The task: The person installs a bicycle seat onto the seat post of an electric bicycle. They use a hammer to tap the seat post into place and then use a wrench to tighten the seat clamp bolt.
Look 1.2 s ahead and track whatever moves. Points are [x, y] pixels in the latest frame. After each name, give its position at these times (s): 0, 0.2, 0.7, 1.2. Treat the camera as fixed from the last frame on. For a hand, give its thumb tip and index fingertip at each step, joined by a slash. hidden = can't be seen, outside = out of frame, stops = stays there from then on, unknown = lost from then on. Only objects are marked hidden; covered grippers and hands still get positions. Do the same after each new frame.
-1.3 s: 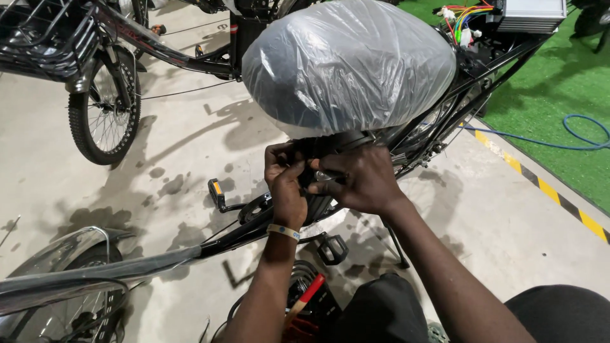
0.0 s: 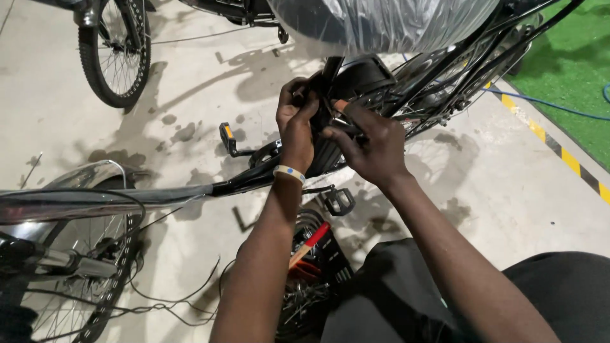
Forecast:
small metal wrench: [343, 124] [353, 123] [321, 210] hidden
left hand: [318, 100]/[306, 81] [324, 123]/[310, 92] [306, 214]/[311, 208] [320, 243]/[315, 238]
right hand: [328, 128]/[336, 107] [338, 127]/[343, 106] [318, 207]/[314, 200] [308, 244]/[314, 234]

